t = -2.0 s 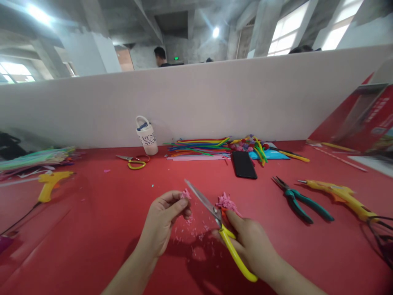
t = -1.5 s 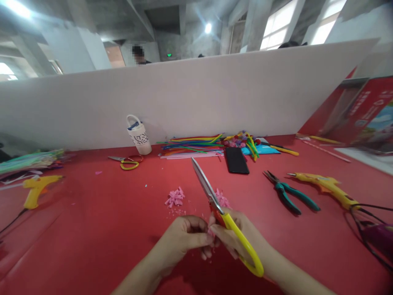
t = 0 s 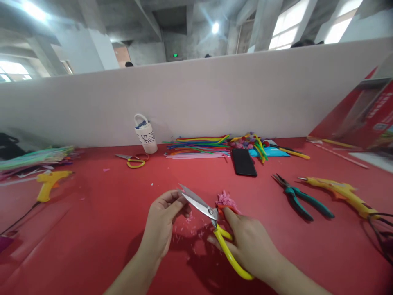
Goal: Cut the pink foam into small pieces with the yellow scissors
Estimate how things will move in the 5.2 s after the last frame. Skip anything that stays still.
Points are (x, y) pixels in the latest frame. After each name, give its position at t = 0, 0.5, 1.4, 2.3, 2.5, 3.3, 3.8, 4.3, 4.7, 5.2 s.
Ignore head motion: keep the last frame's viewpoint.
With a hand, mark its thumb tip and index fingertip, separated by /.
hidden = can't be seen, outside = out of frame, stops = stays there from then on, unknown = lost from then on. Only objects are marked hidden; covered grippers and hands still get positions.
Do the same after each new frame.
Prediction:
large yellow-handled scissors: (216, 223) (217, 225) (217, 223) (232, 215) (234, 214) (217, 230) (216, 231) (216, 230) (231, 214) (233, 216)
small pink foam piece: (184, 194) (182, 191) (182, 192) (220, 233) (220, 232) (184, 192) (182, 193) (183, 192) (210, 217) (218, 232)
left hand: (186, 197)/(187, 200) (185, 198)/(186, 197) (184, 197)/(184, 198) (217, 232)/(222, 238) (222, 236)/(223, 238) (184, 198)/(186, 200) (185, 197)/(187, 197) (183, 198)/(186, 199) (209, 221)/(208, 223) (218, 226)/(223, 237)
right hand: (215, 232)/(224, 227) (216, 231)/(225, 228) (218, 227)/(229, 229) (219, 227)/(221, 230) (219, 223)/(220, 229) (212, 234)/(224, 234) (214, 234)/(223, 234) (212, 235)/(224, 237) (219, 222)/(225, 227) (219, 226)/(221, 230)

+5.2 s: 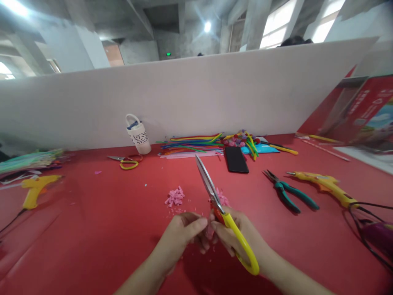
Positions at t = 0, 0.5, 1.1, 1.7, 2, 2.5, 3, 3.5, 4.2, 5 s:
large yellow-handled scissors: (223, 213) (225, 214) (207, 226) (207, 226) (208, 226) (216, 217) (220, 216) (236, 188) (236, 182) (228, 189)
small pink foam piece: (209, 229) (209, 226) (172, 192) (173, 192) (173, 192) (186, 203) (209, 232) (194, 214) (173, 197) hidden
left hand: (209, 224)/(214, 234) (209, 225)/(208, 228) (173, 197)/(175, 198) (175, 197)/(178, 200) (175, 197)/(178, 198) (189, 207)/(188, 209) (212, 234)/(212, 237) (194, 213)/(191, 230) (171, 201)/(176, 200) (174, 194)/(177, 196)
right hand: (210, 224)/(212, 228) (211, 221)/(214, 224) (203, 232)/(212, 226) (203, 232)/(214, 229) (204, 231)/(214, 230) (207, 223)/(215, 227) (213, 229)/(217, 231) (228, 204)/(230, 205) (227, 193)/(233, 198) (220, 199)/(225, 203)

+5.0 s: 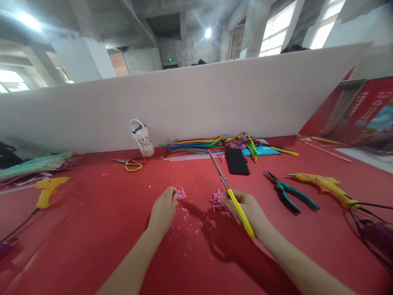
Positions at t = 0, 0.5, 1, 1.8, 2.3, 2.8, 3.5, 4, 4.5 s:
large yellow-handled scissors: (228, 189) (214, 199) (209, 207) (215, 215) (209, 215) (211, 210) (212, 224) (218, 219) (213, 225)
small pink foam piece: (220, 202) (203, 214) (205, 218) (209, 227) (193, 208) (180, 192) stops
left hand: (177, 195)/(180, 197) (200, 212)/(198, 208) (203, 224)/(202, 218) (205, 228)/(209, 229) (195, 210)/(195, 212) (182, 196)/(182, 199) (180, 199)/(181, 197) (175, 195)/(177, 194) (178, 197)/(180, 195)
right hand: (221, 199)/(226, 203) (207, 212)/(212, 216) (209, 222)/(212, 219) (214, 227)/(220, 224) (211, 221)/(217, 222) (215, 214)/(221, 216) (210, 229)/(220, 227) (214, 224)/(222, 223) (210, 230)/(221, 228)

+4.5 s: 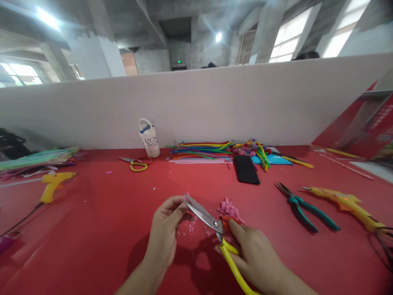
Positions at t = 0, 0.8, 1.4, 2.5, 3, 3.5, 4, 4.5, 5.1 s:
large yellow-handled scissors: (222, 238) (221, 237) (220, 236) (220, 236) (238, 225) (237, 224) (234, 227) (219, 235) (217, 235)
small pink foam piece: (187, 199) (186, 199) (186, 199) (185, 198) (213, 224) (224, 242) (221, 240) (186, 199) (185, 200)
left hand: (187, 204)/(189, 203) (188, 206)/(190, 204) (188, 207)/(190, 203) (186, 205)/(188, 203) (213, 226)/(215, 230) (223, 246)/(224, 250) (222, 242)/(221, 245) (188, 206)/(188, 208) (187, 208)/(188, 211)
right hand: (219, 243)/(231, 242) (220, 244)/(228, 239) (219, 243)/(228, 240) (222, 243)/(229, 241) (224, 231)/(227, 236) (223, 234)/(224, 240) (223, 237)/(230, 241) (218, 243)/(225, 236) (217, 242)/(224, 233)

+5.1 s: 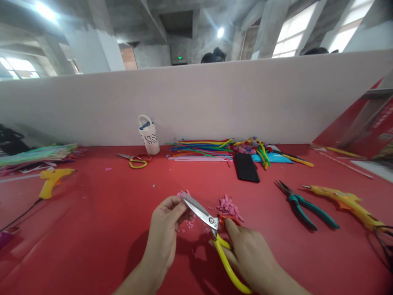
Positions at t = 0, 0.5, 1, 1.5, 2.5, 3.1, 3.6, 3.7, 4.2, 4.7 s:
large yellow-handled scissors: (216, 232) (216, 232) (217, 233) (237, 220) (219, 230) (218, 231) (218, 231) (218, 231) (219, 230) (235, 225)
small pink foam piece: (185, 197) (185, 197) (184, 196) (217, 226) (184, 195) (185, 196) (184, 196) (184, 195) (185, 195) (217, 227)
left hand: (186, 205)/(187, 208) (186, 204)/(187, 206) (185, 202)/(186, 206) (217, 229)/(218, 232) (186, 201)/(188, 201) (187, 201)/(190, 203) (187, 201)/(190, 202) (187, 201)/(189, 201) (186, 201)/(188, 200) (216, 230)/(218, 234)
right hand: (216, 239)/(223, 230) (217, 239)/(223, 234) (217, 239)/(226, 239) (223, 227)/(225, 231) (221, 238)/(224, 233) (219, 237)/(224, 231) (222, 239)/(222, 227) (222, 238)/(223, 228) (225, 237)/(229, 236) (222, 232)/(224, 235)

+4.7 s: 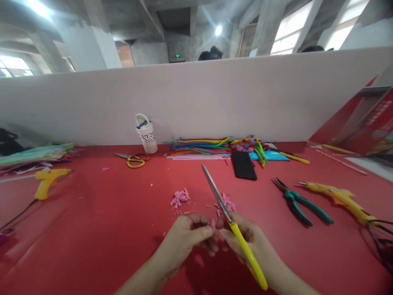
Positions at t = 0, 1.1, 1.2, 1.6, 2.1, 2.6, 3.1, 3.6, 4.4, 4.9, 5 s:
large yellow-handled scissors: (232, 222) (217, 231) (217, 231) (217, 232) (217, 232) (218, 232) (217, 232) (232, 224) (228, 218) stops
small pink foam piece: (214, 225) (183, 195) (182, 194) (183, 195) (183, 195) (183, 194) (184, 194) (204, 216) (220, 234) stops
left hand: (213, 228)/(215, 232) (185, 200)/(186, 201) (184, 200)/(186, 200) (185, 201)/(188, 197) (185, 203)/(187, 197) (184, 202)/(187, 198) (184, 204)/(187, 198) (206, 220)/(209, 222) (220, 238)/(220, 242) (221, 239)/(219, 240) (219, 235)/(217, 238)
right hand: (219, 229)/(221, 232) (213, 240)/(224, 237) (213, 238)/(223, 234) (214, 239)/(223, 235) (215, 241)/(224, 238) (214, 240)/(224, 238) (215, 240)/(227, 239) (220, 229)/(226, 234) (218, 232)/(223, 236) (218, 230)/(225, 235) (218, 226)/(224, 233)

